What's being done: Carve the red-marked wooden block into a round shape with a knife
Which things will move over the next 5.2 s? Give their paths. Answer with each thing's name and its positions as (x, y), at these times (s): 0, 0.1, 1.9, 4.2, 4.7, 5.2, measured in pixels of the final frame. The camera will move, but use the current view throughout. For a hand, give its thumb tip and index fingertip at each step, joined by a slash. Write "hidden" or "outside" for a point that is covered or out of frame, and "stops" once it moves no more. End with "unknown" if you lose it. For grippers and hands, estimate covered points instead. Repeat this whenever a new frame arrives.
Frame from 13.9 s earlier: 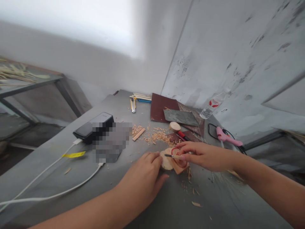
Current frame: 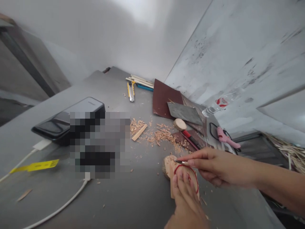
wooden-handled carving knife: (187, 162) (187, 162) (184, 160) hidden hidden (184, 153)

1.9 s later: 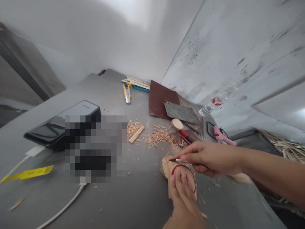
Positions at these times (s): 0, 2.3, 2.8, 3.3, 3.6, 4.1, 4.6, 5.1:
wooden block with red flower marking: (182, 181) (184, 181) (186, 181) (183, 176) (185, 175) (180, 170) (179, 168) (183, 166)
wooden-handled carving knife: (181, 160) hidden hidden (181, 153) (182, 147) (185, 151) (185, 150) (189, 150)
thick round wood slice with bark: (167, 166) (167, 166) (167, 166) (167, 166) (167, 166) (165, 162) (163, 158) (162, 154)
left hand: (187, 196)/(189, 182) (192, 196)/(193, 179) (190, 195)/(193, 184) (188, 190)/(185, 177) (187, 183)/(181, 166) (160, 167)/(172, 151) (155, 163)/(169, 149) (156, 161)/(161, 148)

